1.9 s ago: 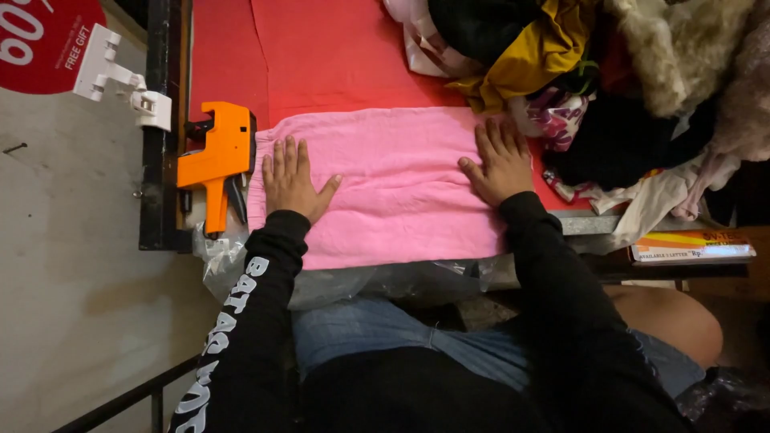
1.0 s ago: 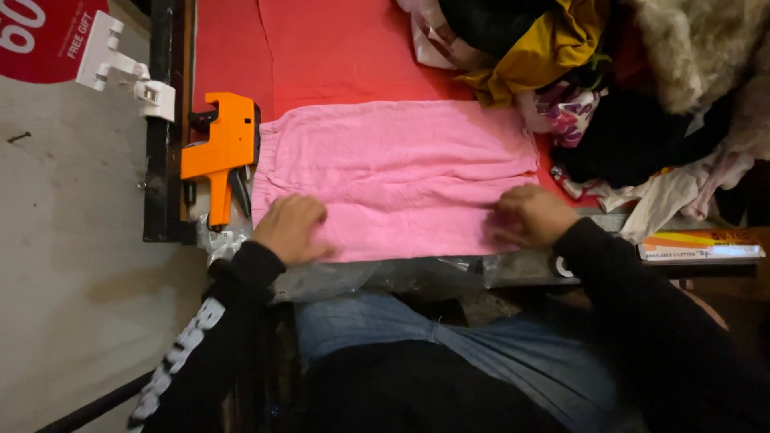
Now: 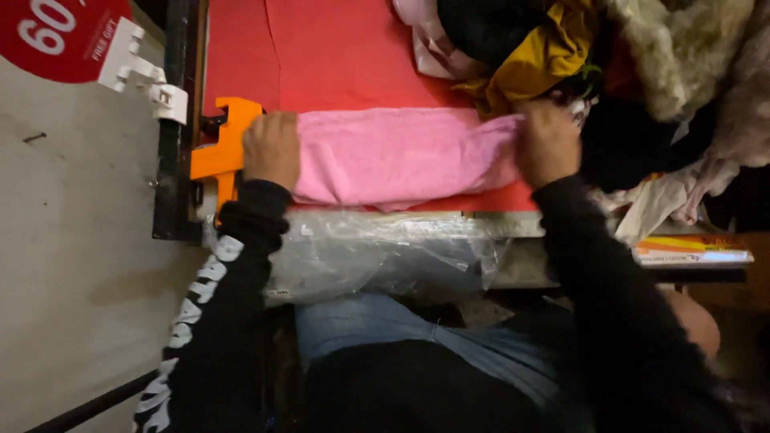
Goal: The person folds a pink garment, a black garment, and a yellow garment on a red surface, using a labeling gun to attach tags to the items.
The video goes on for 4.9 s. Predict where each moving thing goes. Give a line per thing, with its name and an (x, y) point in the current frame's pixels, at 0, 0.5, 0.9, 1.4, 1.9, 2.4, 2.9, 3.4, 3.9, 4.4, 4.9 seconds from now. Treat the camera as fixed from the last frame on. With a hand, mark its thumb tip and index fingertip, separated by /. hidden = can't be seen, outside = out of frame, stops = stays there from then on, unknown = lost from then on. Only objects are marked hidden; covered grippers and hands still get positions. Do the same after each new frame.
pink pants: (403, 154) (387, 149) (394, 151) (399, 160) (404, 173) (408, 172) (406, 173) (406, 174) (405, 172) (406, 175) (439, 178)
left hand: (296, 132)/(294, 118) (290, 154)/(289, 152) (275, 120)/(276, 99) (344, 170)/(321, 143) (343, 167)/(318, 143) (342, 167)/(318, 141) (342, 167)/(319, 142) (342, 167)/(319, 142) (343, 167)/(319, 143) (343, 169)/(319, 144) (370, 181)/(356, 154)
right hand: (522, 130)/(521, 112) (474, 147)/(481, 135) (491, 124)/(505, 111) (450, 169)/(463, 139) (531, 174)/(535, 153) (546, 167)/(554, 157) (553, 158)/(556, 160) (551, 173)/(550, 162) (551, 180)/(551, 169) (537, 170)/(556, 176) (584, 172)/(604, 155)

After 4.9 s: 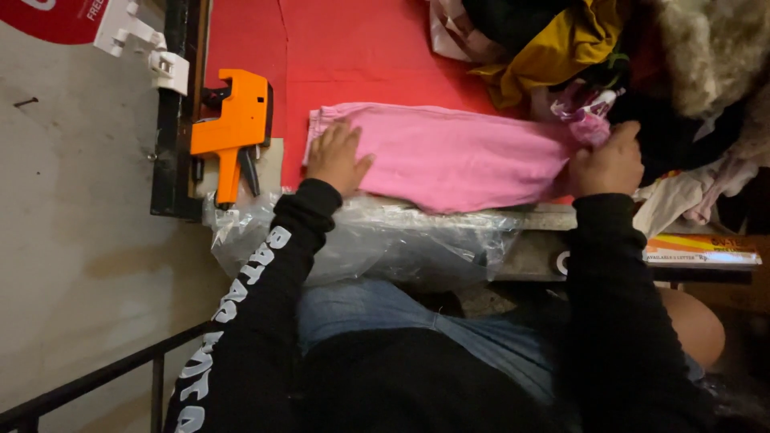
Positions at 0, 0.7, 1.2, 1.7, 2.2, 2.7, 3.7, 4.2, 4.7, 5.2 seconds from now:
pink pants: (445, 156) (430, 152) (426, 147) (425, 141) (423, 130) (403, 140) stops
orange labeling gun: (236, 121) (236, 121) (236, 121) (236, 121) (236, 121) (236, 121) (236, 121) (266, 102) (414, 90) (470, 120)
left hand: (374, 156)/(360, 128) (421, 160)/(417, 146) (367, 153)/(355, 139) (379, 137)/(362, 138) (372, 87)/(370, 100) (367, 124)/(359, 120) (265, 142)/(246, 129) (294, 143)/(246, 134) (409, 161)/(366, 138) (386, 151)/(374, 144)
right hand: (593, 155)/(616, 139) (507, 169)/(527, 168) (462, 129)/(472, 113) (377, 199)/(374, 150) (443, 146)/(456, 92) (431, 135)/(449, 115) (451, 139)/(465, 130) (449, 139)/(461, 133) (402, 136)/(397, 162) (446, 191)/(442, 171)

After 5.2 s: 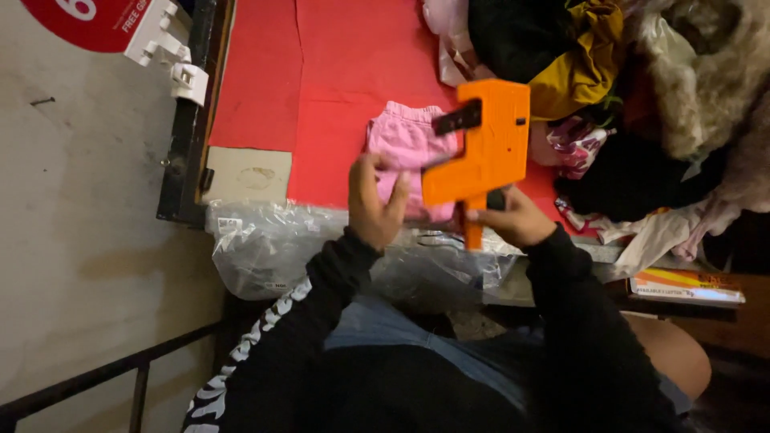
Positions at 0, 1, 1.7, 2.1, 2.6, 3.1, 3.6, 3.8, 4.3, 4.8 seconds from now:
pink pants: (407, 154) (407, 154) (407, 154) (407, 154) (407, 154) (407, 154) (407, 154) (407, 154) (410, 151) (372, 130)
orange labeling gun: (485, 150) (491, 165) (490, 170) (506, 158) (502, 158) (498, 158) (507, 157) stops
small white price label: hidden hidden (432, 131) (410, 121) (421, 117) hidden hidden hidden (387, 109) (387, 109)
left hand: (405, 174)/(393, 166) (412, 141)/(420, 135) (412, 127)/(430, 132) (417, 124)/(416, 122) (413, 126)/(410, 113) (411, 124)/(401, 116) (409, 125)/(398, 119) (417, 131)/(409, 130) (396, 165)/(380, 158) (375, 147)/(349, 116)
right hand: (458, 216)/(455, 196) (470, 187)/(485, 198) (475, 195)/(489, 197) (498, 189)/(500, 179) (501, 190)/(504, 167) (495, 191)/(500, 166) (516, 195)/(542, 178) (506, 198)/(537, 178) (443, 206)/(448, 190) (422, 176)/(432, 150)

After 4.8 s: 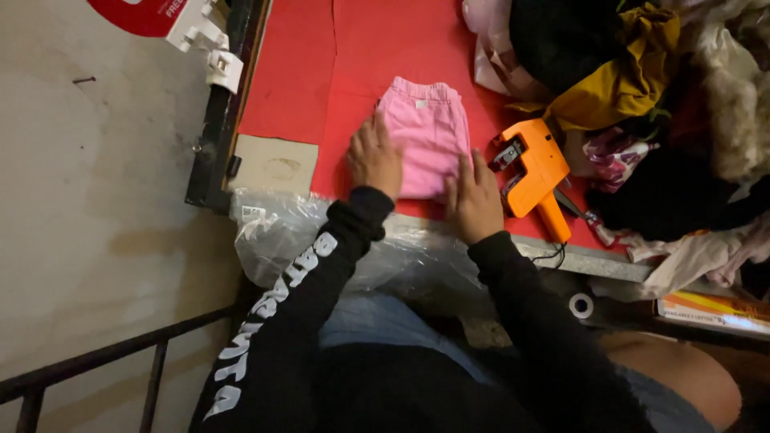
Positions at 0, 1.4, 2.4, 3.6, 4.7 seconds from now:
pink pants: (423, 140) (421, 141) (401, 122) outside (326, 7)
left hand: (402, 145)/(378, 112) (427, 169)/(407, 132) (386, 127)/(363, 112) (367, 9)/(323, 1) (438, 147)/(418, 113)
right hand: (448, 179)/(461, 153) (429, 189)/(445, 155) (447, 167)/(439, 141) (447, 161)/(441, 137) (440, 169)/(438, 154)

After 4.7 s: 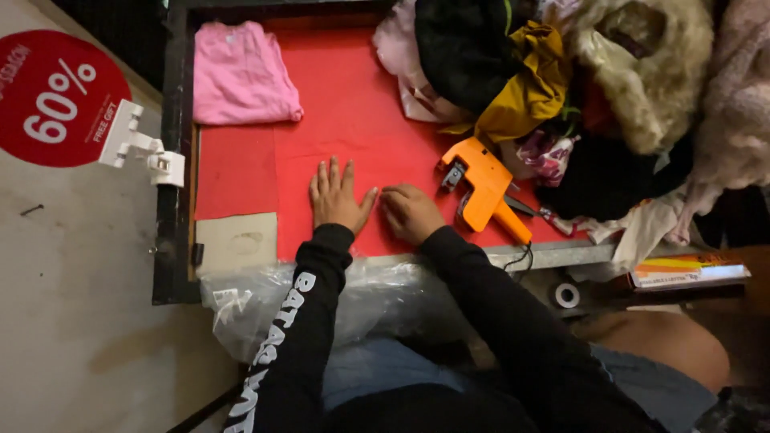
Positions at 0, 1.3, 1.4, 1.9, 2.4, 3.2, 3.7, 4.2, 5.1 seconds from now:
orange labeling gun: (481, 184) (481, 184) (481, 184) (481, 184) (486, 196) (480, 206) stops
black shorts with green trim: (463, 51) (385, 155) (390, 155) (402, 186) (405, 181) (375, 200) (397, 197) (361, 168) (383, 207)
mustard yellow garment: (526, 90) (468, 154) (475, 143) (531, 127) (549, 133) stops
left hand: (376, 191)/(350, 163) (354, 196)/(370, 152) (361, 194)/(378, 171) (348, 209)/(361, 199) (333, 194)/(336, 171) (319, 229)/(343, 210) (290, 186)/(294, 164) (309, 217)/(277, 208) (292, 227)/(266, 208)
right hand: (385, 209)/(380, 196) (434, 192)/(441, 132) (445, 180)/(449, 155) (555, 152)/(567, 133) (505, 200)/(508, 177) (435, 203)/(416, 180) (472, 163)/(465, 138) (415, 211)/(430, 179) (449, 201)/(470, 191)

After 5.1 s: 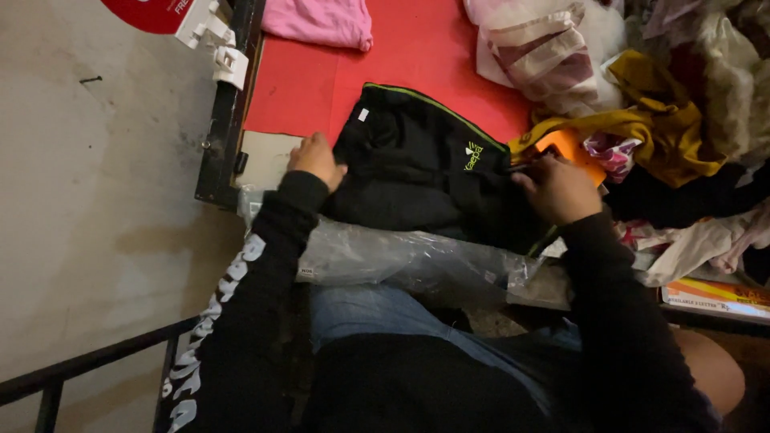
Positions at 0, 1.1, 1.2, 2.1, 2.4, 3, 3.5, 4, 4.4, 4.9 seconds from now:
black shorts with green trim: (433, 168) (442, 162) (440, 162) (440, 160) (438, 157) (440, 156) (436, 152) (434, 147) (430, 143) (425, 140)
left hand: (343, 165)/(321, 140) (375, 131)/(356, 109) (373, 131)/(355, 110) (385, 194)/(373, 174) (378, 170)/(364, 175) (371, 150)/(351, 127) (356, 126)/(346, 107) (375, 130)/(375, 109) (394, 154)/(377, 128) (331, 197)/(342, 184)
right hand: (513, 175)/(535, 170) (475, 195)/(491, 184) (474, 204)/(488, 188) (513, 160)/(512, 158) (524, 200)/(526, 174) (510, 211)/(515, 193) (530, 172)/(531, 161) (555, 92)/(555, 78) (479, 210)/(481, 188) (516, 220)/(510, 216)

